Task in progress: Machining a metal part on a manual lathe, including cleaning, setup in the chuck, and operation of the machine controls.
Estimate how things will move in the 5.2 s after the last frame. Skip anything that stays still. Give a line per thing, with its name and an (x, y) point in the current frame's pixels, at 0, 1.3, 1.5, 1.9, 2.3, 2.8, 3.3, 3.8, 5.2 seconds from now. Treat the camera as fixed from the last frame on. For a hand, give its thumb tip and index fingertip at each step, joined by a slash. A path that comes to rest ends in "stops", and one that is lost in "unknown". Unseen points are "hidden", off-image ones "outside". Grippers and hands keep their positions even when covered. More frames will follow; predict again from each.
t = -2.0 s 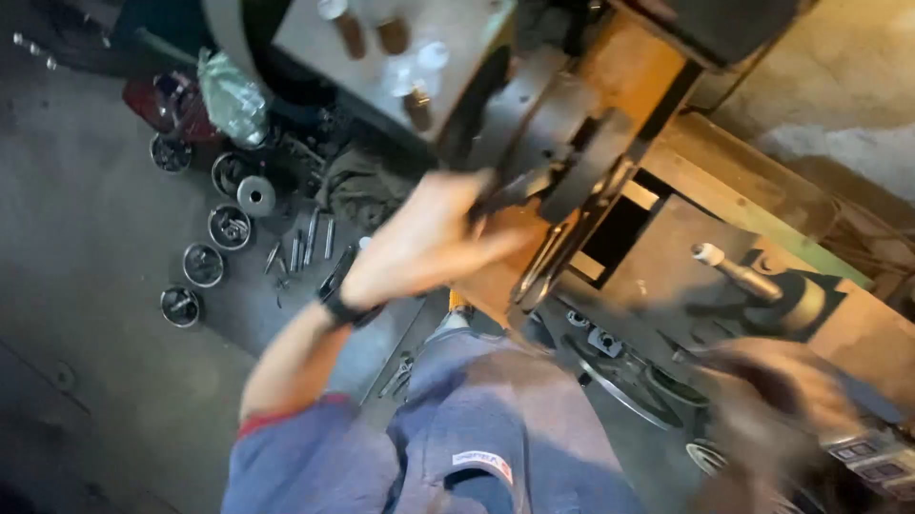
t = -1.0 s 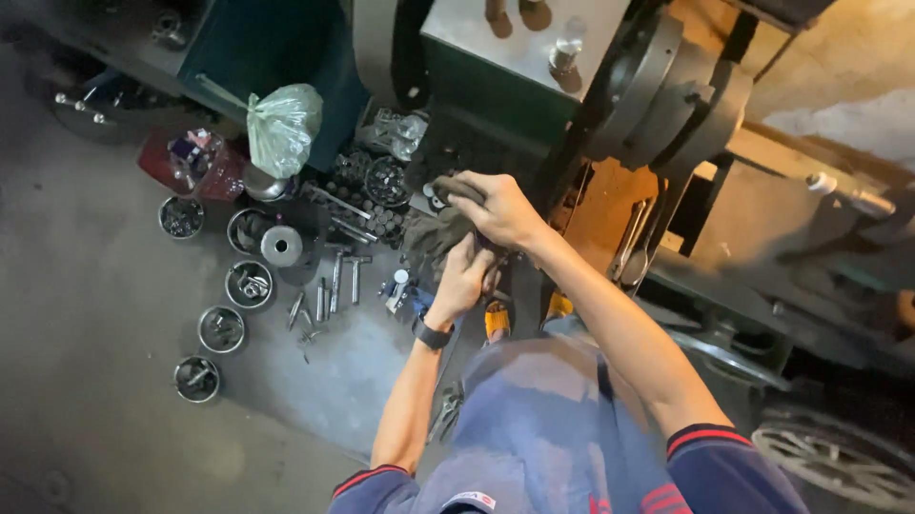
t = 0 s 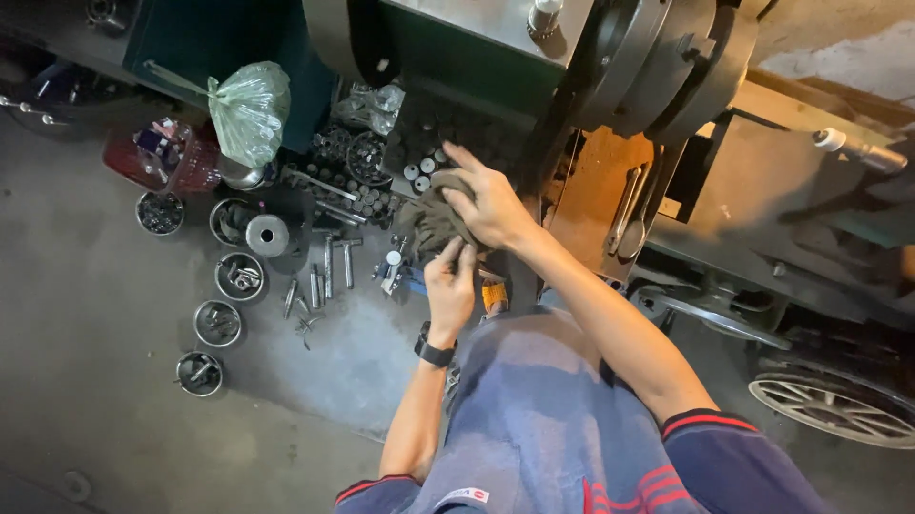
steel connecting rod: hidden (476, 309) (541, 298) (712, 256) (757, 226) (743, 215) (733, 221) (727, 231) (709, 245)
dirty grey rag: (436, 217) (440, 156) (462, 154) (481, 164) stops
left hand: (467, 247)/(480, 253) (477, 330)/(486, 308) (537, 315)/(553, 295) (691, 275)/(708, 268) (738, 247)/(745, 240) (724, 241)/(727, 232) (726, 235)/(721, 239) (720, 248)/(714, 239) (712, 254)/(707, 245)
right hand: (449, 193)/(436, 174) (456, 165)/(444, 131) (524, 164)/(513, 147) (763, 248)/(722, 207) (809, 208)/(759, 187) (794, 187)/(741, 176) (772, 195)/(738, 176) (755, 223)/(735, 193) (767, 191)/(726, 182)

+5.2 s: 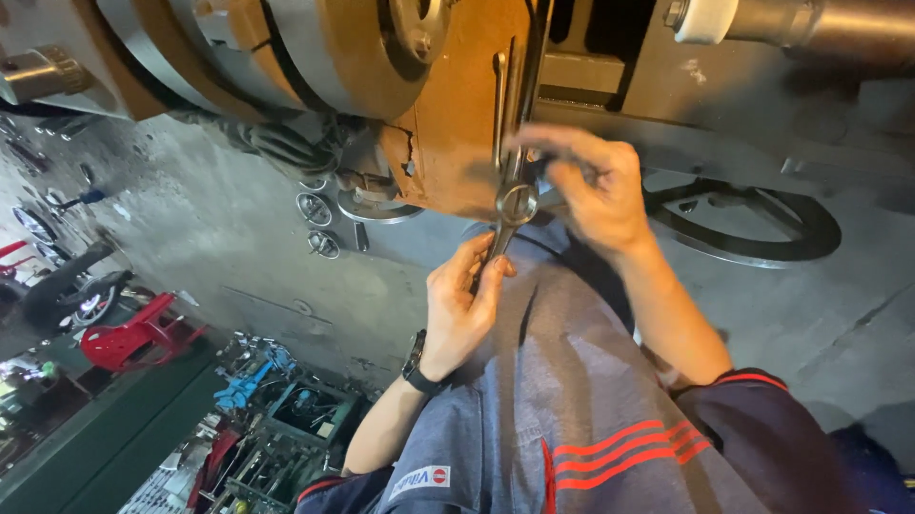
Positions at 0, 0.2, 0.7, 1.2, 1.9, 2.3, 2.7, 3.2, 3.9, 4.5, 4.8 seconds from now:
steel connecting rod: (502, 238) (504, 252) (498, 265) (499, 276) (441, 301) (430, 283) (459, 258) (219, 145) outside outside outside
round steel chuck with clamp plate: (272, 43) (272, 43) (272, 43) (272, 43) (272, 43) (272, 43) (272, 43) (272, 43) outside outside outside
left hand: (499, 256)/(501, 239) (511, 263)/(514, 249) (486, 288)/(495, 266) (488, 292)/(500, 272) (422, 314)/(433, 295) (408, 287)/(425, 268) (440, 269)/(452, 248) (224, 133)/(222, 116) outside outside outside
right hand: (541, 171)/(518, 134) (477, 137)/(488, 116) (539, 211)/(519, 174) (521, 277)/(507, 221) (501, 285)/(491, 286) (502, 289)/(491, 280) (500, 262)/(501, 210) (527, 181)/(514, 126) (400, 70)/outside (420, 68)/outside (413, 69)/outside

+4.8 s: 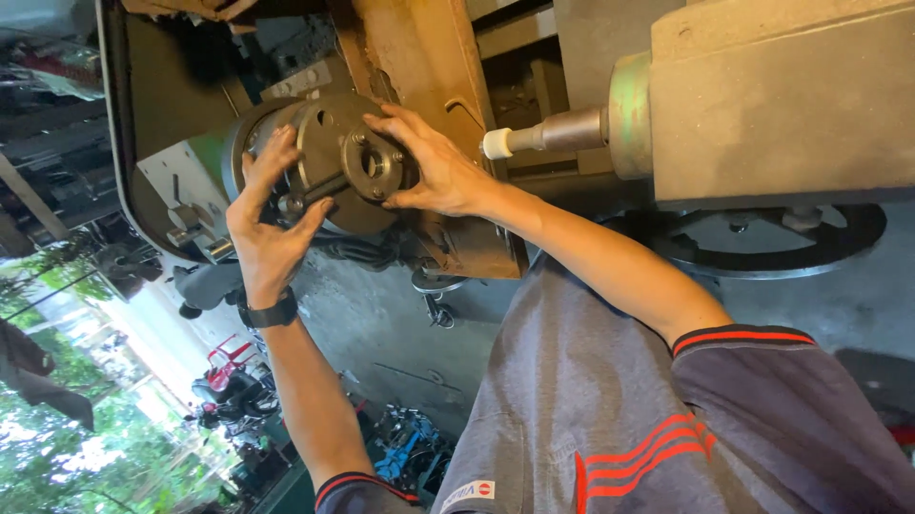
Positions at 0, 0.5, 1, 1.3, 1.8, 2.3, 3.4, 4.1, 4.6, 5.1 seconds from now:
steel connecting rod: (327, 188) (326, 185) (327, 186) (318, 161) hidden hidden (298, 196) hidden hidden hidden
round steel chuck with clamp plate: (322, 157) (323, 158) (324, 157) (336, 162) (296, 179) (301, 180) (299, 184) (305, 183) (294, 187) (319, 171)
left hand: (335, 193)/(299, 151) (333, 191)/(314, 182) (332, 191)/(312, 182) (338, 154)/(315, 129) (374, 119)/(366, 115) (373, 129)/(366, 127) (380, 197)/(378, 195) (396, 193)/(388, 157) (398, 184)/(389, 148) (394, 192)/(388, 154)
right hand: (383, 209)/(369, 120) (382, 205)/(368, 123) (384, 205)/(370, 124) (381, 210)/(366, 121) (393, 202)/(376, 127) (401, 201)/(387, 126) (401, 185)/(382, 127) (410, 176)/(377, 125) (374, 172)/(379, 168) (434, 167)/(437, 168)

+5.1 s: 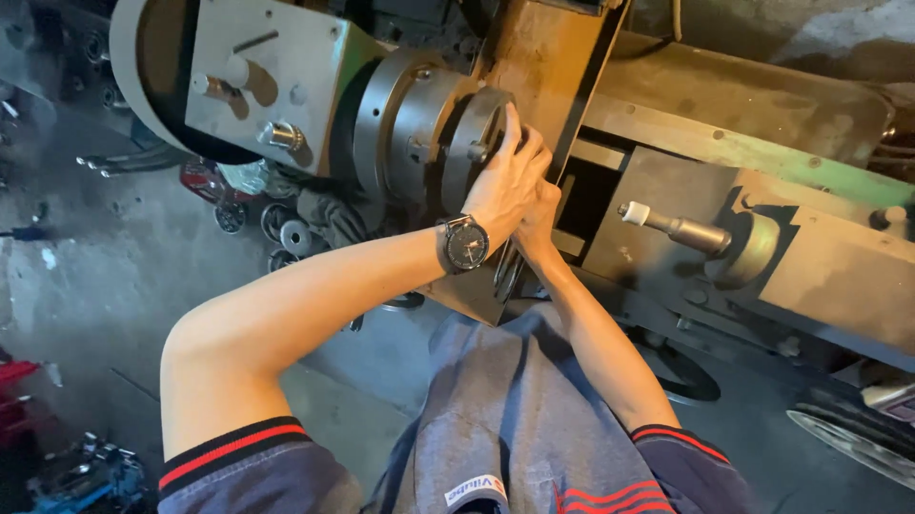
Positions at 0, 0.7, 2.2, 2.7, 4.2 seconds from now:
round steel chuck with clamp plate: (429, 136) (396, 158) (411, 149) (404, 156) (431, 132)
small steel spanner: hidden (478, 264) (504, 199) (499, 196) (494, 206)
left hand: (522, 194)/(528, 164) (399, 94)/(379, 49) (376, 179)/(341, 150) (370, 207)/(333, 183) (396, 214)/(384, 197)
right hand: (502, 196)/(501, 198) (479, 259)/(476, 249) (513, 217)/(523, 190) (486, 222)/(499, 199) (485, 226)/(494, 194)

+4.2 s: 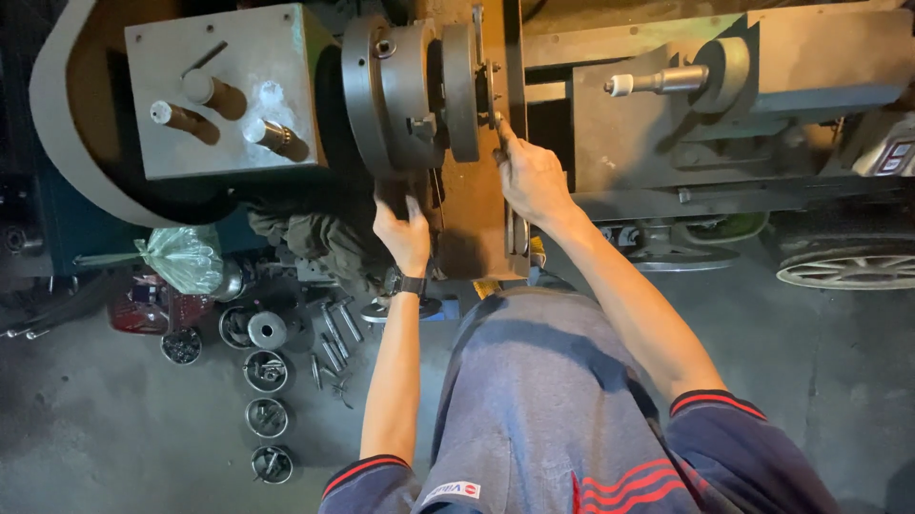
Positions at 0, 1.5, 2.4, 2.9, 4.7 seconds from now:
round steel chuck with clamp plate: (412, 94) (412, 90) (454, 74) (435, 86) (450, 79)
small steel spanner: (502, 131) (509, 218) (500, 229) stops
straight metal bar: hidden (555, 208) (555, 214) outside outside
left hand: (404, 192)/(388, 177) (394, 5)/(369, 33) (402, 28)/(383, 15) (394, 4)/(378, 21) (393, 99)/(376, 77)
right hand: (499, 156)/(498, 120) (535, 237)/(537, 222) (542, 235)/(538, 223) outside outside

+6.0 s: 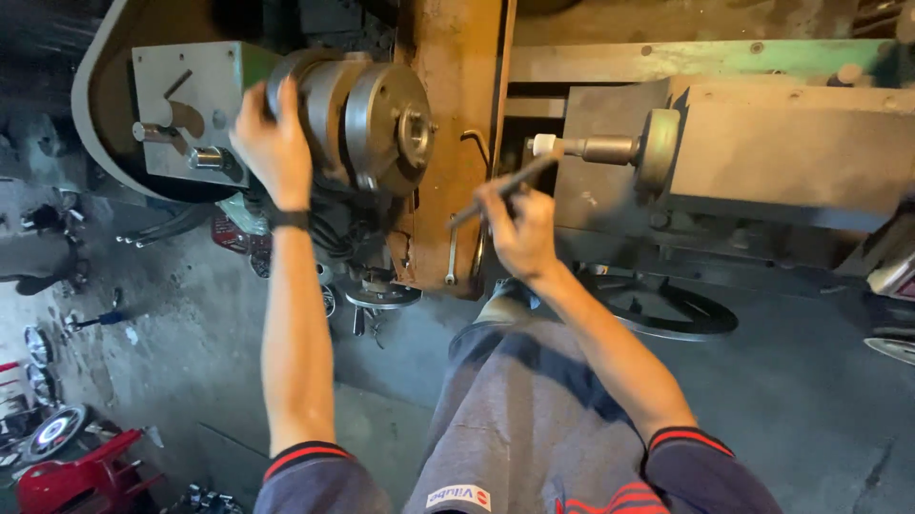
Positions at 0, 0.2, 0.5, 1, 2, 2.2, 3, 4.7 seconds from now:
steel connecting rod: (383, 168) (383, 168) (383, 168) (383, 168) (372, 117) (383, 132) stops
straight metal bar: (506, 187) (496, 238) (510, 239) (496, 162) (392, 20) (425, 84) (525, 275) hidden
left hand: (289, 87)/(279, 85) (330, 200)/(307, 191) (308, 202)/(294, 195) (282, 91)/(270, 77) (375, 116)/(373, 97) (351, 107)/(340, 57) (353, 218)/(331, 208) unknown
right hand: (486, 191)/(477, 200) (483, 240)/(484, 250) (493, 242)/(496, 258) (480, 169)/(476, 182) (372, 14)/outside unknown

